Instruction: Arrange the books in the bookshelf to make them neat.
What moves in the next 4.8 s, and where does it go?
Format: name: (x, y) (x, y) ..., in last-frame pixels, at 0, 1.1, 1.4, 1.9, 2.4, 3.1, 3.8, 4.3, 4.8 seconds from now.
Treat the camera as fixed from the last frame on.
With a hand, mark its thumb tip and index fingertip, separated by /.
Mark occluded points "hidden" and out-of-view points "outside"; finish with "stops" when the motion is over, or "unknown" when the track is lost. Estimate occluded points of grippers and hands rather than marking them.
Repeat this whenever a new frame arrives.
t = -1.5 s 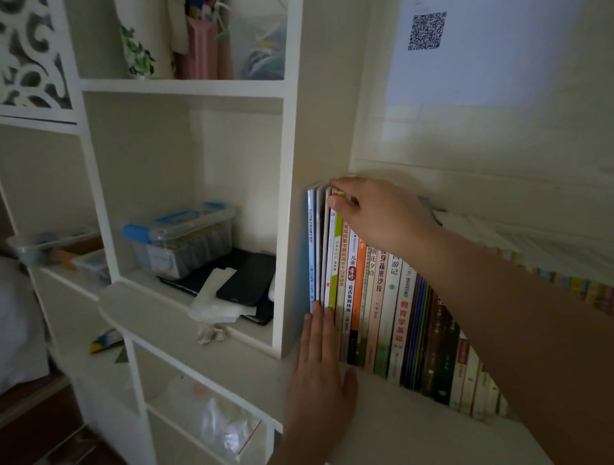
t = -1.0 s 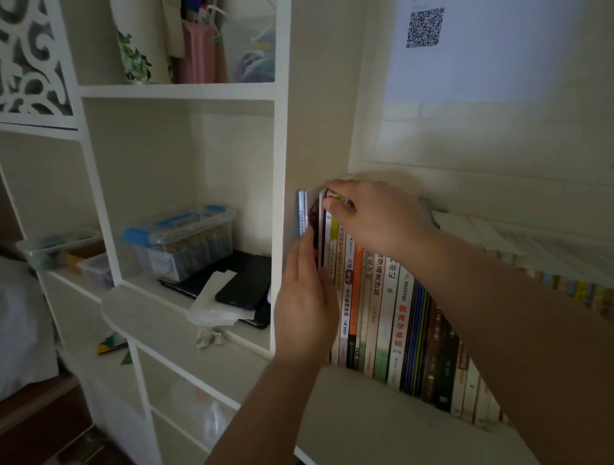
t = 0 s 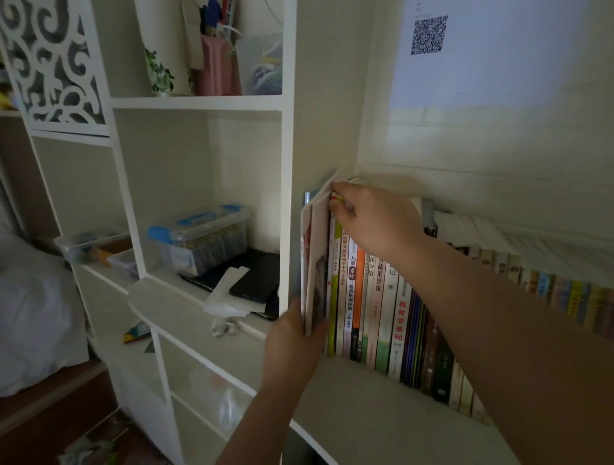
white Duzhe magazine with bird cover: (316, 259) (249, 295) (278, 290) (287, 235) (280, 239) (331, 271) stops
left hand: (330, 314)/(328, 312) (267, 391)/(256, 405) (273, 382)/(261, 379) (286, 333)/(279, 320) (298, 344)/(289, 345) (354, 337)/(305, 309) (328, 329)/(332, 324) (326, 328)/(327, 316) (330, 327)/(327, 317)
right hand: (330, 191)/(326, 176) (333, 220)/(327, 204) (330, 205)/(346, 204) (331, 228)/(334, 222) (321, 257)/(334, 209) (351, 217)/(340, 182) (322, 231)/(330, 184) (319, 228)/(326, 169) (366, 189)/(361, 185)

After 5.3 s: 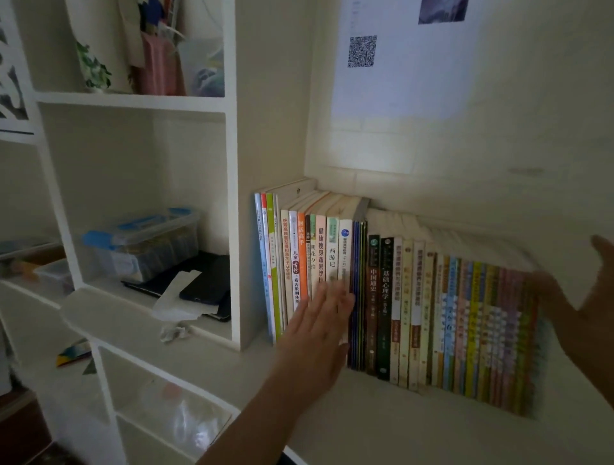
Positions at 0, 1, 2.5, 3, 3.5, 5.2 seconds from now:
left hand: (348, 342)/(344, 287) (375, 334)/(330, 279) (299, 254)/(303, 203) (300, 250)/(303, 208) (308, 259)/(299, 208) (302, 277)/(304, 269)
right hand: (529, 269)/(577, 242) (485, 333)/(500, 309) (308, 229)/(311, 202) (311, 232)/(313, 206) (295, 232)/(313, 209) (300, 231)/(314, 209)

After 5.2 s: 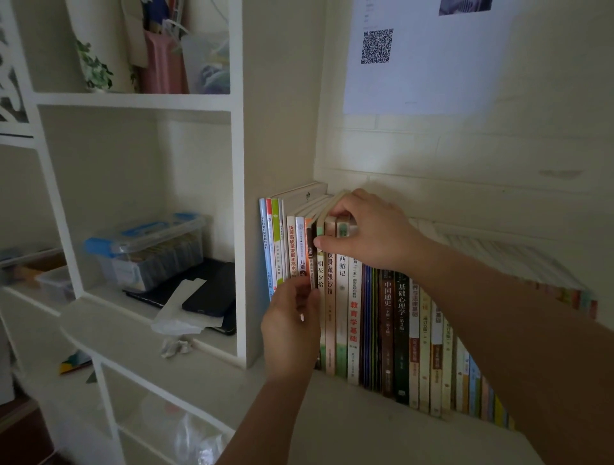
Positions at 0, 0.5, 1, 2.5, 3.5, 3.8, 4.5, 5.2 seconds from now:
thin beige book with dark brown corner: (315, 292) (320, 283) hidden (300, 303) (376, 291) (362, 291) (363, 295) (366, 312)
left hand: (314, 290)/(316, 281) (332, 324)/(323, 311) unknown

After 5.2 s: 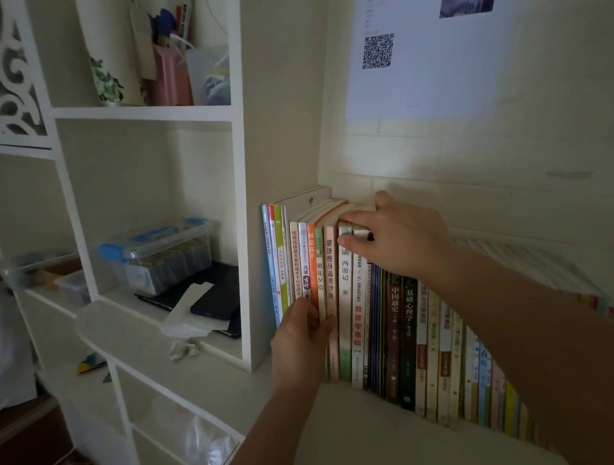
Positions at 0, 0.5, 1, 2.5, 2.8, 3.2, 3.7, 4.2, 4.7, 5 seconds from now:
cream and green paperback: (321, 297) (317, 291) hidden hidden (324, 251) (334, 292) (333, 298) stops
left hand: (330, 316)/(319, 325) (335, 344)/(326, 315) unknown

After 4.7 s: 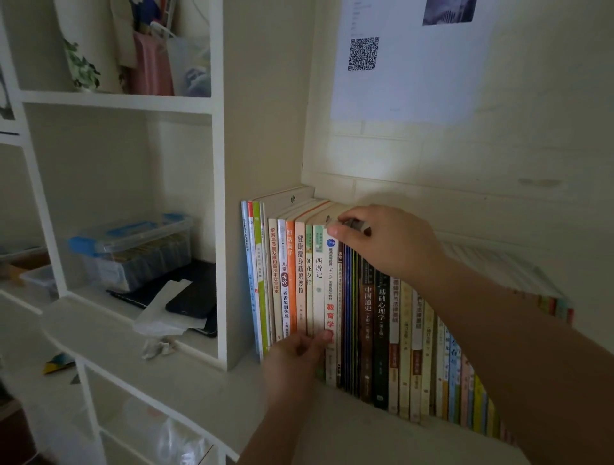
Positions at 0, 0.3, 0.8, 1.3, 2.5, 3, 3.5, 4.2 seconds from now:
left hand: (328, 330)/(324, 355) (328, 332)/(319, 351) (311, 333)/(298, 318) (325, 340)/(284, 302) (404, 388)/(370, 323) (422, 406)/(415, 342) (431, 403)/(422, 341) outside/(488, 385)
right hand: (326, 224)/(333, 215) (321, 241)/(332, 214) (320, 239)/(333, 209) (318, 239)/(332, 208) (543, 432)/(585, 369) (475, 405)/(553, 372) stops

